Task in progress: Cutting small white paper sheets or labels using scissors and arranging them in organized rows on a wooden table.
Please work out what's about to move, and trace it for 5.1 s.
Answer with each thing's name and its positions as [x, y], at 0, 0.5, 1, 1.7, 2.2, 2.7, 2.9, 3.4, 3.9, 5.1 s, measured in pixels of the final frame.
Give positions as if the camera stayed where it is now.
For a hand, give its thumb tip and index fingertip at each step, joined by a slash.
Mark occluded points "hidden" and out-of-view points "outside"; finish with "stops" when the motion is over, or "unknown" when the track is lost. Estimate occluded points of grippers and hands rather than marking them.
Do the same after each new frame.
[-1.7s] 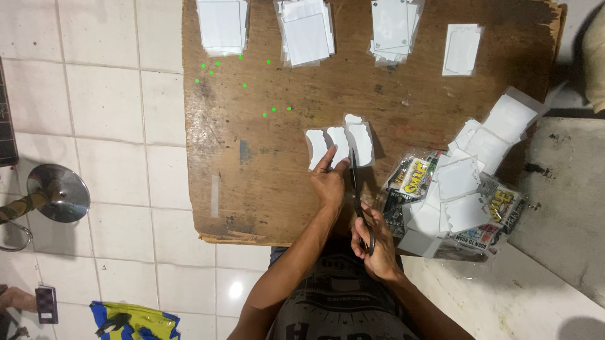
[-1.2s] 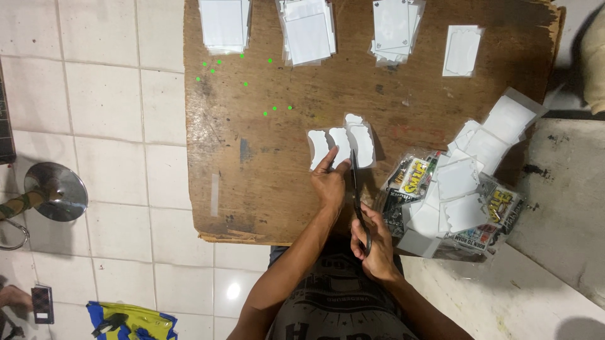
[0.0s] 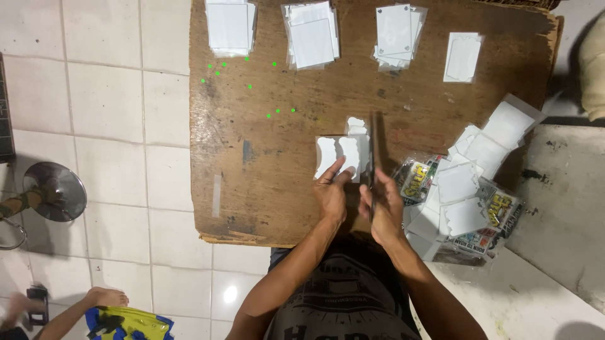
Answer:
black scissors: [372, 175] [386, 176] [360, 209] [361, 203] [365, 194] [368, 172] [406, 157] [425, 145] stops
bunch of curved white labels: [338, 157] [346, 150] [347, 150] [350, 152] [345, 155] [347, 162] [357, 154] [358, 151] [351, 160] [286, 126]
left hand: [352, 170]/[341, 157] [345, 162]/[334, 148] [348, 164]/[338, 150] [353, 167]/[342, 151] [354, 171]/[341, 155] [357, 180]/[344, 159] [361, 175]/[342, 146] [352, 176]/[344, 156] [347, 176]/[328, 141] [310, 124]/[305, 117]
right hand: [361, 187]/[375, 169] [379, 192]/[392, 174] [364, 227]/[360, 209] [358, 221]/[363, 205] [366, 210]/[368, 196] [373, 186]/[374, 173] [394, 170]/[408, 157] [370, 165]/[383, 135] [350, 168]/[351, 142] [327, 138]/[329, 125]

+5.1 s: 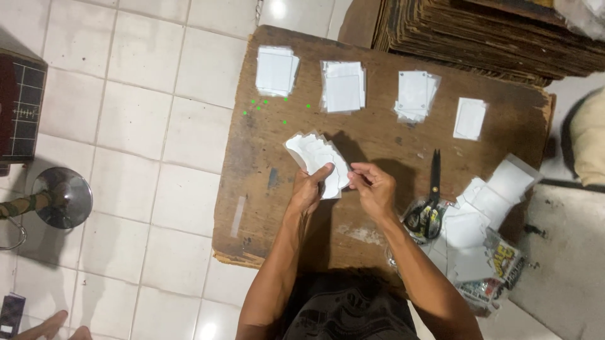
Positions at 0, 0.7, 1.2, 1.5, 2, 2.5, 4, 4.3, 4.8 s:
bunch of curved white labels: [315, 161] [271, 169] [287, 139] [286, 140] [304, 130] [329, 130] hidden hidden hidden
curved white label: hidden hidden [321, 151] [339, 92] stops
curved white label: hidden hidden hidden hidden [336, 130] [405, 97] stops
curved white label: hidden hidden hidden hidden hidden hidden [367, 141] [381, 140] [365, 141]
curved white label: hidden hidden hidden hidden hidden hidden [301, 129] [333, 177] [324, 172]
left hand: [338, 161]/[333, 155] [292, 165]/[286, 161] [309, 135]/[305, 135] [308, 139]/[305, 138] [330, 129]/[326, 129] [359, 137]/[344, 135] [301, 136]/[297, 137] [351, 192]/[319, 173] [294, 86]/[268, 62]
right hand: [350, 175]/[352, 164] [294, 88]/[299, 85] [331, 144]/[330, 137] [350, 95]/[354, 87] [350, 144]/[351, 137] [392, 126]/[403, 115] [375, 153]/[380, 147] [388, 154]/[394, 150] [373, 154]/[377, 149]

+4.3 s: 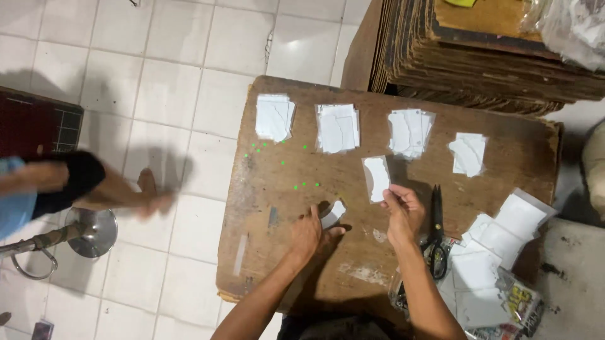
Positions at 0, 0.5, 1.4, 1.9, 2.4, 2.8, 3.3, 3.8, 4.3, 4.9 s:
curved white label: [377, 178] [360, 181] [283, 111] [268, 128] stops
curved white label: [332, 215] [323, 210] [323, 210] [328, 211] [378, 169] [354, 125] hidden hidden hidden hidden
white label with patterned edge: [473, 269] [473, 269] [473, 269] [473, 269] [473, 269] [473, 269] [473, 269] [473, 269] [458, 262] [416, 249]
white label with patterned edge: [480, 307] [480, 307] [480, 307] [480, 307] [480, 307] [480, 307] [480, 307] [480, 307] [471, 301] [453, 289]
left hand: [349, 232]/[317, 212] [292, 128]/[267, 108] [279, 120]/[271, 115] [351, 127]/[320, 112] [355, 133]/[336, 120] [348, 131]/[334, 120] [336, 149]/[334, 120] [328, 173]/[320, 150] [352, 262]/[344, 242] [416, 331]/[417, 306]
right hand: [386, 191]/[392, 187] [369, 193]/[374, 188] [287, 131]/[289, 126] [343, 218]/[343, 207] [376, 185]/[382, 179] [357, 141]/[358, 138] [350, 140]/[355, 126] [413, 239]/[429, 228] [501, 307]/[506, 308] [488, 291]/[491, 285]

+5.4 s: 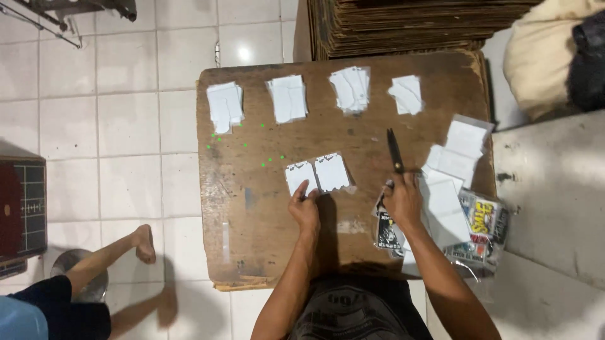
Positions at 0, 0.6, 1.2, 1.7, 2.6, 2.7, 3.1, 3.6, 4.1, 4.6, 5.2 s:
black scissors: [399, 170] [398, 171] [354, 221] [333, 212] [332, 209] [332, 209] [330, 200] [323, 216] [327, 221] stops
white label with patterned edge: [301, 178] [303, 179] [303, 174] [302, 172] [302, 174] [302, 174] [304, 177] [271, 190] [223, 99] [230, 96] [230, 99]
white label with patterned edge: [332, 173] [333, 173] [333, 167] [331, 163] [331, 163] [330, 163] [331, 167] [329, 171] [331, 174] [295, 113] [288, 97]
left hand: [320, 191]/[307, 180] [319, 189]/[306, 180] [319, 184]/[307, 176] [321, 183]/[307, 175] [320, 184]/[305, 176] [320, 184]/[306, 177] [321, 188]/[307, 180] [284, 198]/[272, 188] [228, 113]/[208, 105] [245, 111]/[211, 100] [245, 171]/[217, 166]
right hand: [386, 189]/[395, 175] [391, 197]/[402, 178] [359, 235]/[357, 220] [333, 221]/[334, 214] [331, 223]/[334, 212] [331, 221]/[334, 210] [328, 210]/[332, 200] [327, 241]/[333, 218] [341, 172]/[334, 154] [302, 121]/[303, 87] [421, 179]/[437, 169]

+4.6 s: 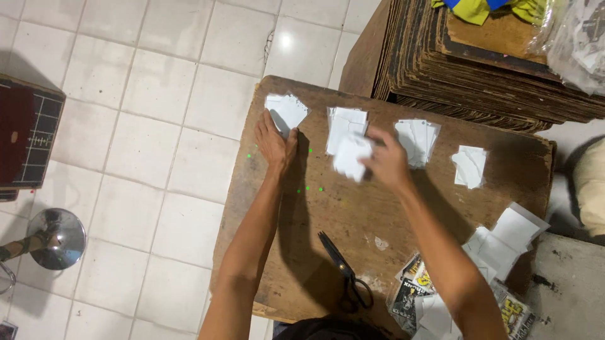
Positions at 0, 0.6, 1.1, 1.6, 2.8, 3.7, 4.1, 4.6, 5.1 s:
black scissors: [347, 272] [347, 272] [347, 272] [347, 272] [350, 279] [362, 270] [359, 267] [360, 258] [376, 255]
white label with patterned edge: [353, 156] [346, 132] stops
plain white rectangular label: hidden hidden [471, 282] [480, 288] [328, 211] [336, 213] [336, 214] [338, 221] [329, 234]
plain white rectangular label: hidden hidden [475, 315] [507, 310] [363, 217] [371, 216] [371, 216] [372, 224] [370, 226]
left hand: [297, 131]/[266, 110] [278, 193]/[251, 180] [336, 256]/[317, 235] [394, 303]/[393, 288] [343, 225]/[332, 212] [350, 228]/[340, 216] [351, 229]/[340, 216] [353, 236]/[342, 223] [340, 246]/[326, 230]
right hand: [357, 165]/[370, 132] [457, 259]/[477, 254] [467, 313]/[495, 309] [511, 308]/[511, 301] [351, 310]/[353, 288] [362, 284]/[359, 271] [355, 282]/[357, 270] [355, 271]/[359, 259] [369, 262]/[379, 247]

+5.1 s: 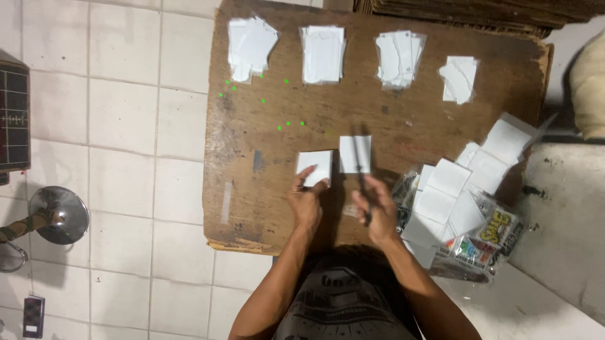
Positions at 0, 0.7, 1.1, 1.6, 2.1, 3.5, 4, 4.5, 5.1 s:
black scissors: [362, 181] [409, 160] [409, 160] [409, 160] [409, 160] [409, 160] [408, 158] [414, 168] [362, 230]
plain white rectangular label: [314, 168] [249, 49] [248, 46] [250, 52] stops
plain white rectangular label: [354, 154] [352, 155] [349, 115] [324, 57] stops
strip of three white labels: [437, 205] [437, 205] [437, 205] [437, 207] [436, 209] [363, 195] [332, 176] [330, 170] [330, 159]
left hand: [327, 179]/[311, 165] [258, 72]/[228, 51] [276, 70]/[228, 50] [263, 94]/[225, 79] [323, 196]/[298, 175] [361, 215]/[357, 195] [333, 186]/[324, 172] [338, 183]/[327, 167] [341, 171]/[331, 160]
right hand: [355, 189]/[365, 175] [351, 164]/[351, 140] [346, 125]/[343, 105] [354, 78]/[361, 54] [441, 223]/[472, 218] [381, 188]/[380, 180] [395, 197]/[411, 179] [396, 191]/[406, 178] [366, 242]/[360, 224]

